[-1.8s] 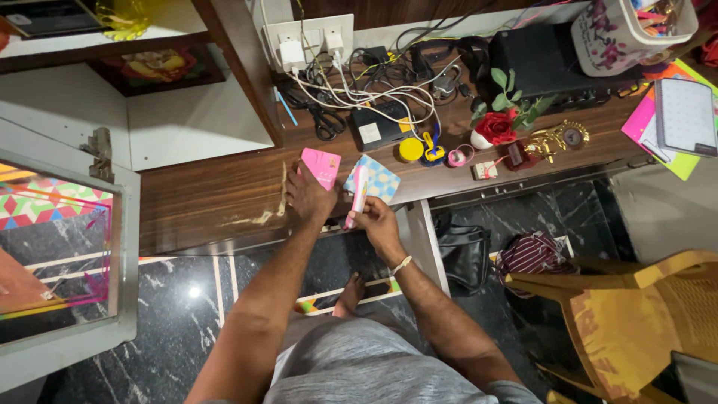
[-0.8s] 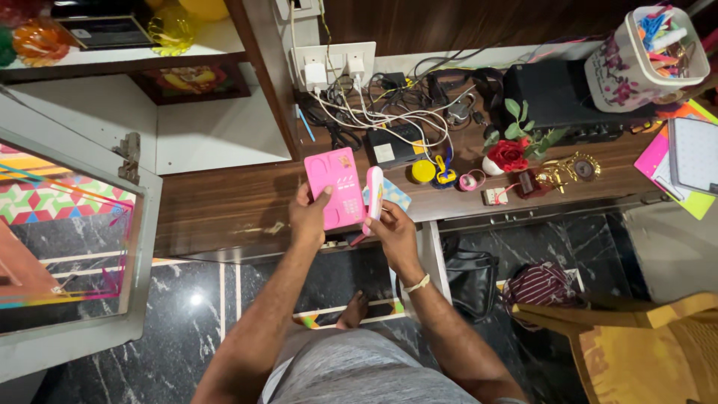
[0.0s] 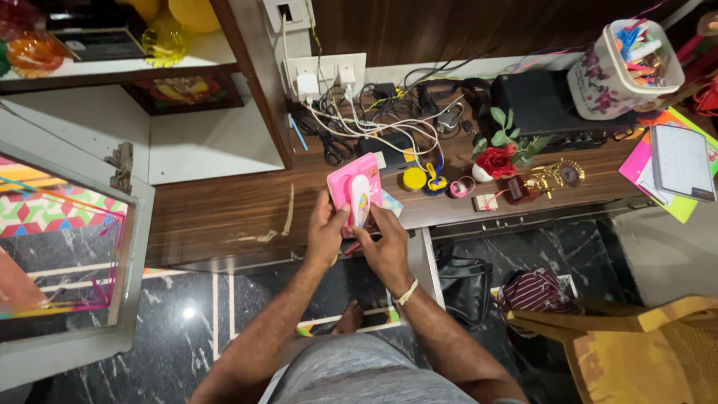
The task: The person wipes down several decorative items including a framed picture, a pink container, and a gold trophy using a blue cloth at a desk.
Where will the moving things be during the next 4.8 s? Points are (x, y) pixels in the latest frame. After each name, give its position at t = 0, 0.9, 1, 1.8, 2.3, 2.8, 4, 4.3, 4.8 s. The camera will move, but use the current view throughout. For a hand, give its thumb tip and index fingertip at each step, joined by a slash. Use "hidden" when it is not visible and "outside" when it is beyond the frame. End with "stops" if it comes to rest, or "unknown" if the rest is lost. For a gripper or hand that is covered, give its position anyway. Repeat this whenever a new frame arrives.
pink toy phone base: (353, 189) (379, 210) (384, 213) (372, 222) (345, 226) (292, 220) (209, 218) (180, 208) (185, 215)
pink and white toy phone handset: (359, 200) (382, 224) (378, 229) hidden hidden (292, 237) (210, 221) (191, 218) (170, 223)
left hand: (347, 205)/(344, 187) (374, 237)/(361, 204) (377, 242)/(368, 206) (354, 238)/(355, 216) (335, 240)/(330, 219) (302, 242)/(275, 222) (203, 242)/(171, 223) (201, 219)/(172, 221) (171, 208)/(181, 215)
right hand: (352, 228)/(368, 204) (381, 229)/(405, 194) (380, 226)/(398, 190) (365, 225)/(376, 192) (349, 232)/(370, 199) (321, 243)/(338, 197) (213, 241)/(226, 196) (206, 244)/(217, 197) (193, 220)/(191, 196)

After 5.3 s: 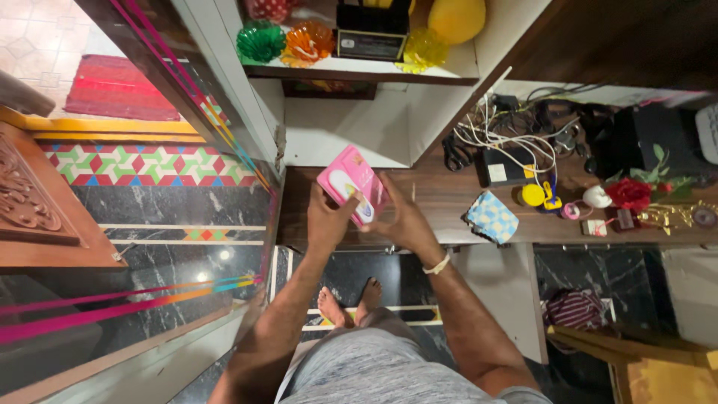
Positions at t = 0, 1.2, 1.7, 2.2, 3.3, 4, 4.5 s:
pink toy phone base: (352, 184) (342, 143) (332, 108) (305, 105) (295, 112) stops
pink and white toy phone handset: (351, 196) (347, 155) (338, 116) (313, 105) (305, 111) stops
left hand: (356, 192)/(338, 177) (359, 154)/(331, 152) (348, 183)/(322, 167) (347, 182)/(329, 170) stops
right hand: (364, 230)/(386, 173) (357, 178)/(359, 147) (338, 137)/(351, 109) (314, 125)/(318, 91) (309, 128)/(310, 94) (311, 130)/(307, 97) (309, 130)/(307, 101)

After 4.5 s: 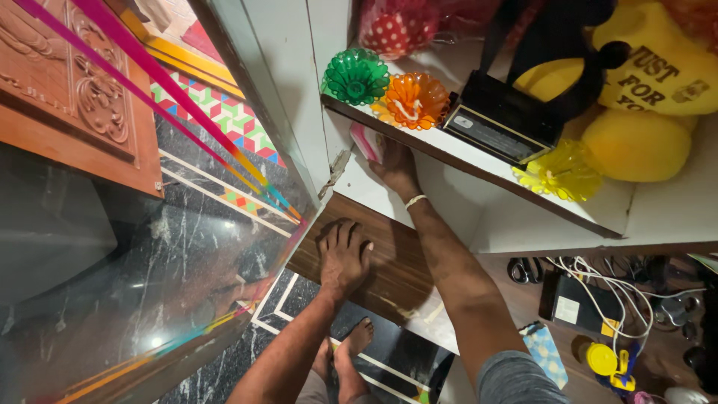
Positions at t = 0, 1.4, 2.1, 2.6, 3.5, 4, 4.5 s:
pink toy phone base: (363, 141) (389, 142) stops
pink and white toy phone handset: (374, 144) (391, 152) stops
blue and white checkered cloth: (544, 353) (532, 392) (531, 377) (529, 385) outside stops
left hand: (370, 246)/(360, 227) (459, 361)/(466, 330) outside outside outside outside outside
right hand: (366, 165)/(381, 134) (497, 389)/(518, 369) (502, 387)/(524, 380) (505, 389)/(512, 377) outside outside outside

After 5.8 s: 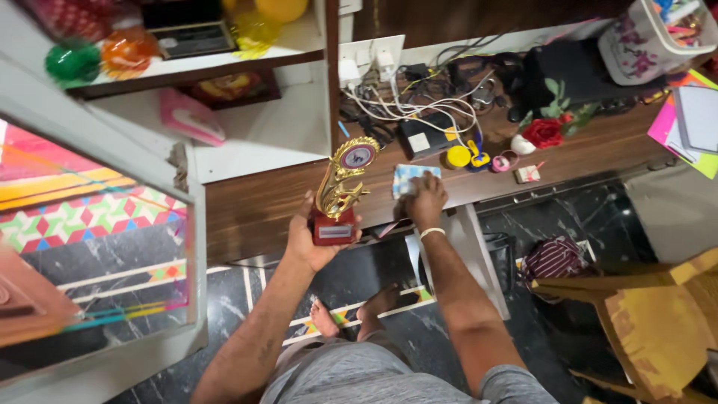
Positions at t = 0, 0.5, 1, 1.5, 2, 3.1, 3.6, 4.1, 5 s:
blue and white checkered cloth: (414, 182) (362, 228) (368, 286) (392, 316) (365, 355) (413, 300) (409, 312) (407, 305) (382, 310)
gold trophy with dark red base: (341, 191) (334, 207) (356, 234) (366, 278) (353, 292) (356, 301) (374, 312) (400, 327) (414, 327)
left hand: (305, 193)/(338, 193) (304, 209)/(334, 207) (304, 235)/(332, 228) (312, 269)/(340, 255) (300, 288)/(333, 274) (319, 284)/(348, 268) (331, 287)/(362, 273) (346, 289)/(376, 282) (371, 291)/(400, 292)
right hand: (405, 201)/(412, 176) (375, 232)/(370, 207) (376, 300)/(355, 280) (410, 322)/(390, 315) (375, 360)/(348, 357) (418, 294)/(408, 275) (397, 300)/(392, 285) (393, 267)/(389, 254) (386, 316)/(380, 306)

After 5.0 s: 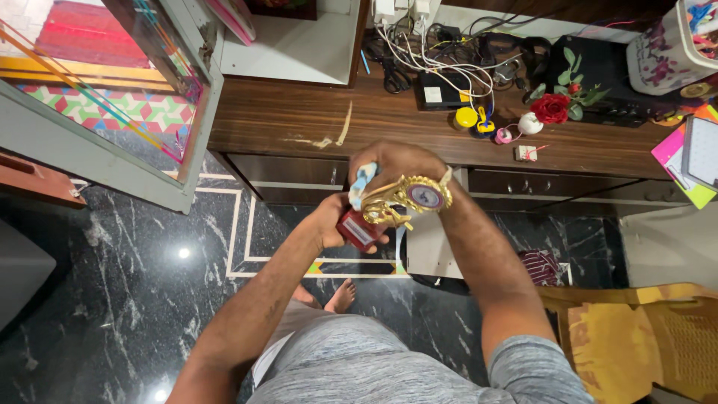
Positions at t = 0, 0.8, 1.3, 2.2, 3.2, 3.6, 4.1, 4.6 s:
blue and white checkered cloth: (362, 185) (392, 198) (390, 195) (398, 165) (383, 169) (391, 170) (386, 177) (406, 182)
gold trophy with dark red base: (387, 206) (374, 185) (367, 173) (367, 148) (370, 148) (366, 153) (364, 154) (360, 156)
left hand: (357, 190)/(383, 201) (343, 178)/(370, 185) (335, 177)/(362, 181) (328, 170)/(352, 166) (330, 168)/(347, 168) (328, 169)/(350, 165) stops
right hand: (364, 195)/(361, 187) (372, 186)/(365, 180) (375, 190)/(373, 171) (401, 172)/(408, 157) (386, 184)/(387, 156) (392, 178)/(394, 156) (385, 184)/(388, 163) (400, 184)/(404, 165)

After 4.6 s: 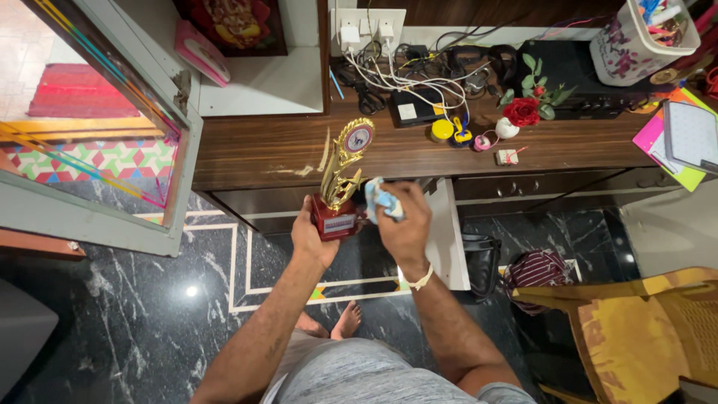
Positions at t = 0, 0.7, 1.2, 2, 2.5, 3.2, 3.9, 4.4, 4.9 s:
blue and white checkered cloth: (383, 201) (380, 197) (372, 204) (367, 202) (360, 212) (350, 202) (347, 201) (355, 186) (359, 210)
gold trophy with dark red base: (341, 180) (350, 182) (345, 176) (354, 175) (354, 177) (359, 176) (359, 170) (358, 175) (354, 175)
left hand: (307, 198)/(328, 190) (317, 200)/(341, 194) (318, 199)/(341, 192) (317, 198)/(337, 193) (316, 200)/(335, 198) (320, 198)/(341, 195) (319, 195)/(337, 193) (317, 201)/(342, 196) (310, 201)/(330, 198)
right hand: (377, 204)/(378, 185) (379, 200)/(378, 182) (373, 208)/(374, 191) (372, 218)/(370, 191) (362, 222)/(358, 198) (350, 218)/(343, 201) (354, 212)/(348, 186) (361, 202)/(355, 178) (363, 219)/(342, 205)

